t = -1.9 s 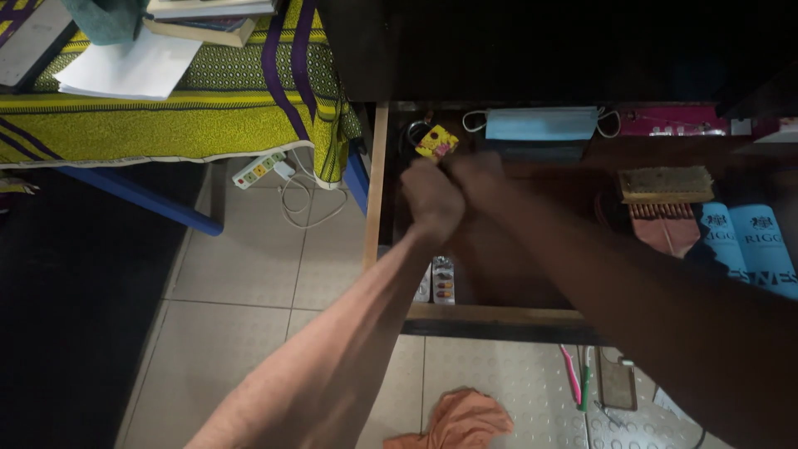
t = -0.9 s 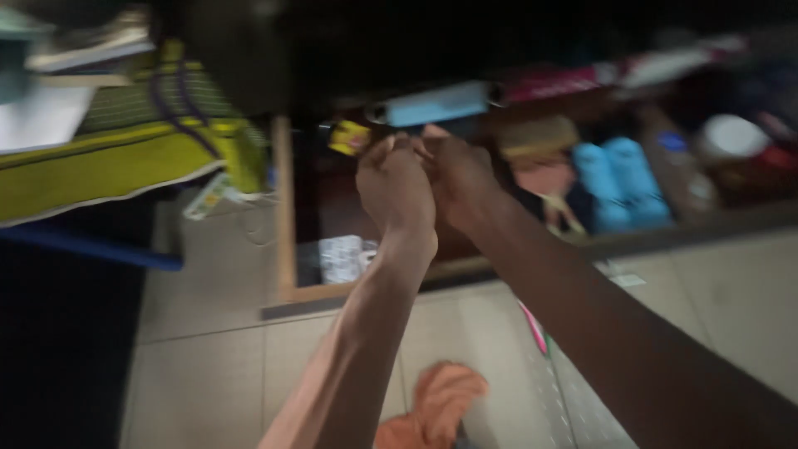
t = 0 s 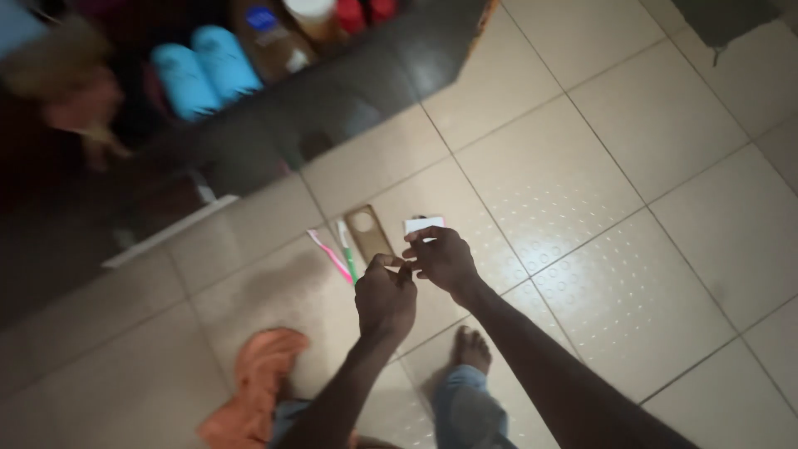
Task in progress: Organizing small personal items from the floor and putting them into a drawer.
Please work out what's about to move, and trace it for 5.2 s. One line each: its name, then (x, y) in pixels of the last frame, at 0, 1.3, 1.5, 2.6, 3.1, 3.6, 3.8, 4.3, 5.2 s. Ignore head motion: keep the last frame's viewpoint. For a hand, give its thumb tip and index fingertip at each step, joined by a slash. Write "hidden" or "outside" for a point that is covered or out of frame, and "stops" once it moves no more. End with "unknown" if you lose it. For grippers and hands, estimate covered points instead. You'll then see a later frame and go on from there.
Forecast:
pink toothbrush: (333, 257) (333, 257) (333, 257) (310, 232) (315, 231) (293, 283) (254, 331) outside outside
green toothbrush: (348, 253) (348, 253) (348, 253) (321, 234) (326, 236) (311, 288) (277, 339) outside outside
brown translucent phone case: (370, 236) (370, 236) (370, 236) (338, 230) (341, 235) (345, 279) (320, 310) (36, 318) outside
white and pink paper receipt: (424, 227) (400, 225) (426, 236) (368, 239) (395, 235) (407, 288) (393, 296) (279, 264) (197, 295)
short black USB cable: (406, 259) (406, 259) (406, 259) (363, 265) (369, 267) (372, 313) (340, 301) outside hidden
left hand: (407, 268)/(400, 267) (341, 265)/(336, 269) (324, 264)/(296, 263) (330, 252)/(306, 253) (340, 249)/(327, 254) (328, 302)/(324, 303) (296, 346)/(308, 350) outside/(85, 358) outside
right hand: (415, 238)/(410, 241) (398, 224)/(409, 221) (421, 233)/(430, 227) (353, 244)/(365, 240) (363, 244)/(375, 248) (383, 263)/(380, 286) (361, 271)/(348, 299) (100, 335)/(110, 295) outside

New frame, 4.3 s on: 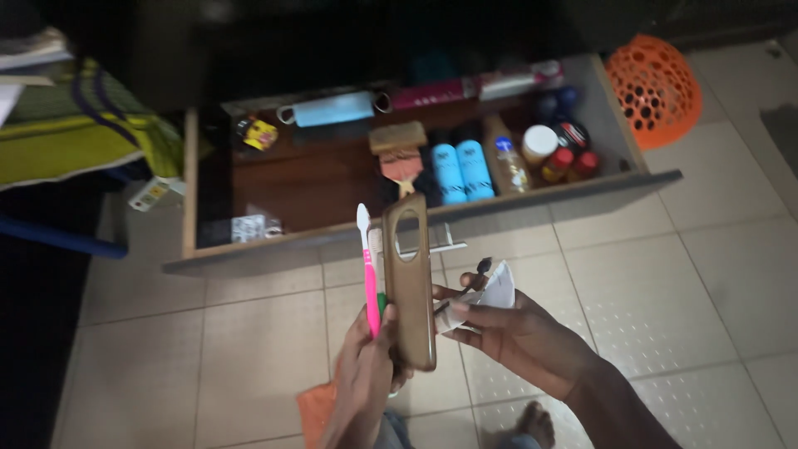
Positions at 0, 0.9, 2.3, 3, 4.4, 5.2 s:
pink toothbrush: (370, 281) (280, 257) (385, 270) (364, 276) (342, 273) (300, 235)
green toothbrush: (382, 301) (307, 282) (412, 286) (389, 294) (365, 288) (312, 260)
brown translucent phone case: (410, 282) (317, 241) (414, 235) (399, 245) (400, 255) (362, 246)
white and pink paper receipt: (480, 297) (408, 298) (462, 287) (468, 287) (439, 299) (421, 314)
short black USB cable: (463, 289) hidden (452, 241) (432, 245) (443, 266) (392, 270)
left hand: (387, 303)/(406, 311) (316, 272)/(324, 294) (423, 272)/(431, 269) (400, 281)/(410, 281) (390, 281)/(398, 294) (333, 263)/(332, 290)
right hand: (466, 303)/(463, 284) (422, 283)/(393, 264) (459, 286)/(467, 277) (483, 284)/(483, 263) (441, 284)/(464, 254) (459, 253)/(467, 217)

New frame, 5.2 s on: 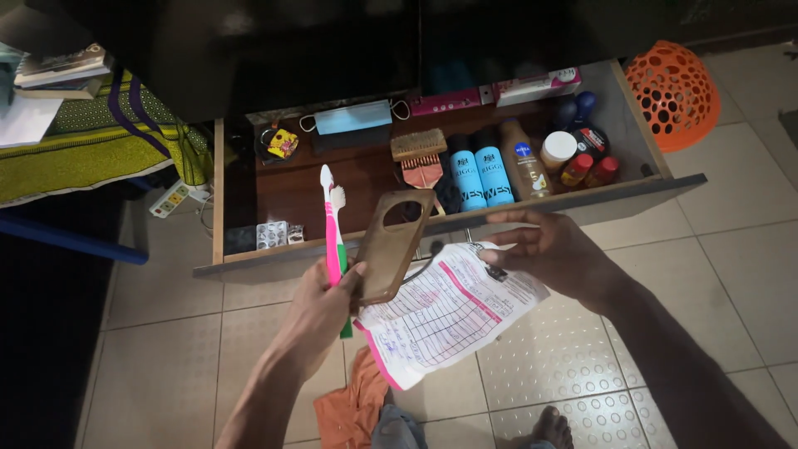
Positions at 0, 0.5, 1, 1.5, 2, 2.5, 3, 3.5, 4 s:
pink toothbrush: (332, 237) (294, 268) (255, 294) (239, 296) (195, 273) (146, 268) (154, 258) (157, 261) (144, 239)
green toothbrush: (342, 261) (319, 289) (285, 303) (268, 305) (225, 284) (175, 279) (184, 267) (187, 267) (172, 247)
brown translucent phone case: (393, 247) (338, 251) (249, 248) (220, 251) (152, 220) (86, 207) (118, 179) (131, 175) (120, 162)
white and pink paper receipt: (446, 312) (421, 285) (349, 287) (336, 253) (321, 228) (319, 184) (293, 181) (255, 171) (264, 177)
short black USB cable: (419, 269) (394, 255) (333, 261) (320, 260) (283, 240) (239, 237) (247, 223) (255, 219) hidden
left hand: (362, 264)/(361, 289) (342, 290)/(344, 307) (295, 292)/(315, 300) (276, 295)/(297, 303) (233, 269)/(255, 275) (183, 267)/(204, 272) (193, 255)/(210, 257) (198, 255)/(211, 257) (189, 237)/(199, 247)
right hand: (483, 253)/(488, 219) (443, 198)/(460, 179) (395, 287)/(396, 299) (375, 258)/(366, 258) (379, 210)/(371, 212) (338, 179)/(343, 144) (314, 181)/(317, 158) (270, 170)/(277, 147) (293, 167)/(302, 164)

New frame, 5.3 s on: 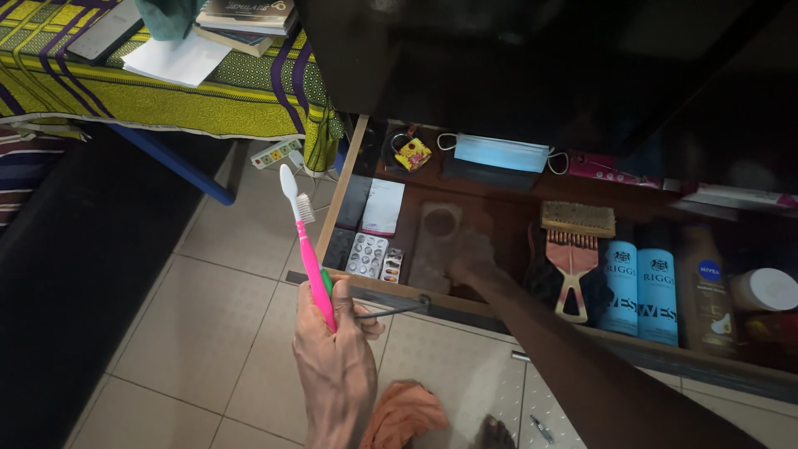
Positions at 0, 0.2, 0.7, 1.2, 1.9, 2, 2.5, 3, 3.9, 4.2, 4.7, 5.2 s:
pink toothbrush: (311, 259) (312, 260) (324, 269) (350, 273) (379, 221) (382, 220) (399, 238) (416, 204) (448, 240) (449, 226) (449, 238) (453, 241)
green toothbrush: (325, 278) (328, 281) (337, 287) (359, 290) (391, 244) (394, 241) (423, 257) (509, 226) (459, 242) stops
brown translucent phone case: (435, 246) (435, 245) (464, 245) (502, 245) stops
short black USB cable: (393, 312) (395, 313) (398, 317) (417, 323) (457, 296) (494, 310) (565, 321) hidden hidden hidden hidden hidden
left hand: (341, 277)/(353, 285) (342, 280)/(353, 288) (349, 286)/(359, 296) (366, 285)/(376, 296) (394, 237)/(403, 251) (400, 234)/(416, 238) (409, 240)/(439, 232) (432, 217)/(438, 218) (437, 252)/(430, 246) (437, 245)/(432, 237) (431, 255)/(428, 249) (440, 249)/(434, 240)
right hand: (447, 268)/(457, 263) (451, 270)/(461, 252) (459, 246)/(481, 216) (462, 272)/(459, 256) (421, 278)/(421, 298) (454, 267)/(460, 301) (520, 231)/(503, 218) (479, 243)/(497, 244) (456, 255)/(472, 232) (447, 258)/(474, 239) (459, 268)/(472, 253) (460, 270)/(473, 255)

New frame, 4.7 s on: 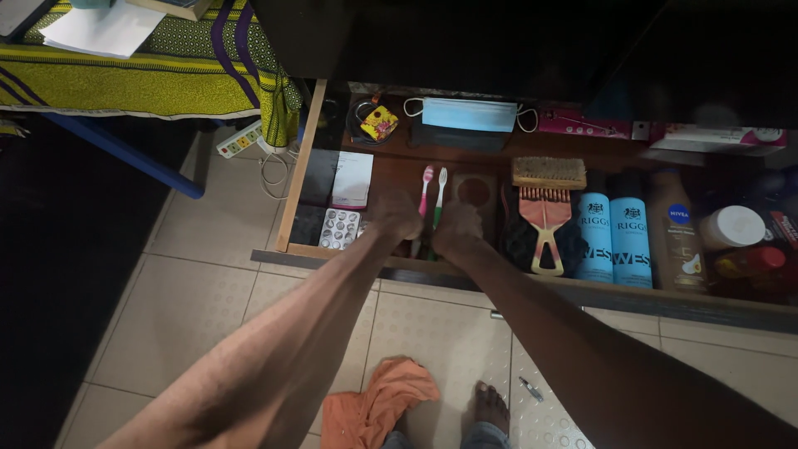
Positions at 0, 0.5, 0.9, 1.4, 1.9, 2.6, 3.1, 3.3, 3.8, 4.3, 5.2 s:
short black USB cable: hidden hidden hidden hidden hidden hidden hidden hidden (422, 219) (421, 208) (356, 153)
left hand: (408, 229)/(405, 223) (416, 222)/(409, 214) (408, 220)/(401, 212) (415, 210)/(411, 206) (414, 215)/(410, 212) (424, 214)/(419, 212) (429, 217)/(421, 221) (428, 196)/(436, 210) (424, 216)/(423, 214) (423, 193)/(426, 195) (353, 178)/(365, 175)
right hand: (436, 239)/(449, 223) (437, 241)/(450, 225) (437, 241)/(451, 225) (433, 243)/(450, 224) (427, 238)/(451, 223) (432, 242)/(446, 230) (440, 207)/(464, 170) (483, 164)/(508, 126) (453, 234)/(431, 219) (439, 228)/(426, 218) (372, 147)/(372, 151)

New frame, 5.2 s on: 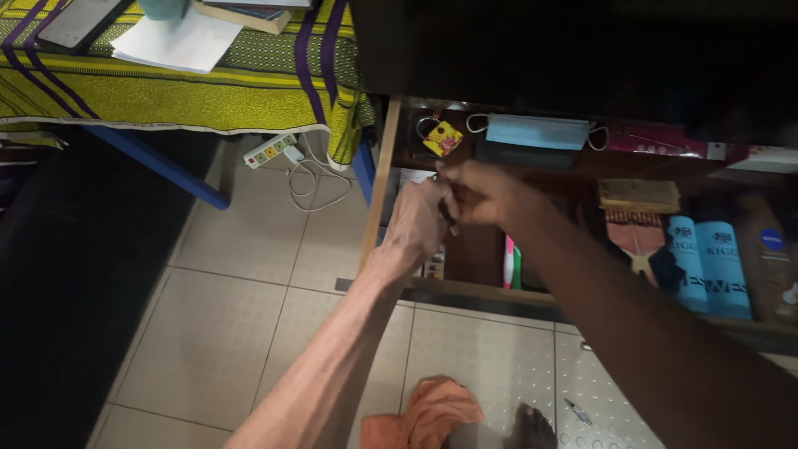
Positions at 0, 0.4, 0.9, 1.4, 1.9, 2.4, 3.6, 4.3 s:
short black USB cable: (441, 182) (425, 162) (424, 167) (423, 171) (423, 173) (429, 166) hidden hidden
yellow cartoon padlock: (440, 137) (438, 145) (445, 129) (450, 136) (456, 143) (488, 153) (479, 137) (468, 136)
left hand: (437, 209)/(451, 205) (437, 201)/(446, 173) (438, 169)/(443, 165) (443, 149)/(449, 133) (434, 133)/(440, 113) (433, 128)/(431, 119) (426, 136)/(425, 121) (438, 119)/(444, 135)
right hand: (441, 171)/(440, 175) (429, 116)/(425, 119) (457, 145)/(463, 142) (446, 156)/(464, 140) (453, 166)/(467, 143) (480, 169)/(492, 181) (464, 148)/(461, 149) (454, 152)/(468, 150)

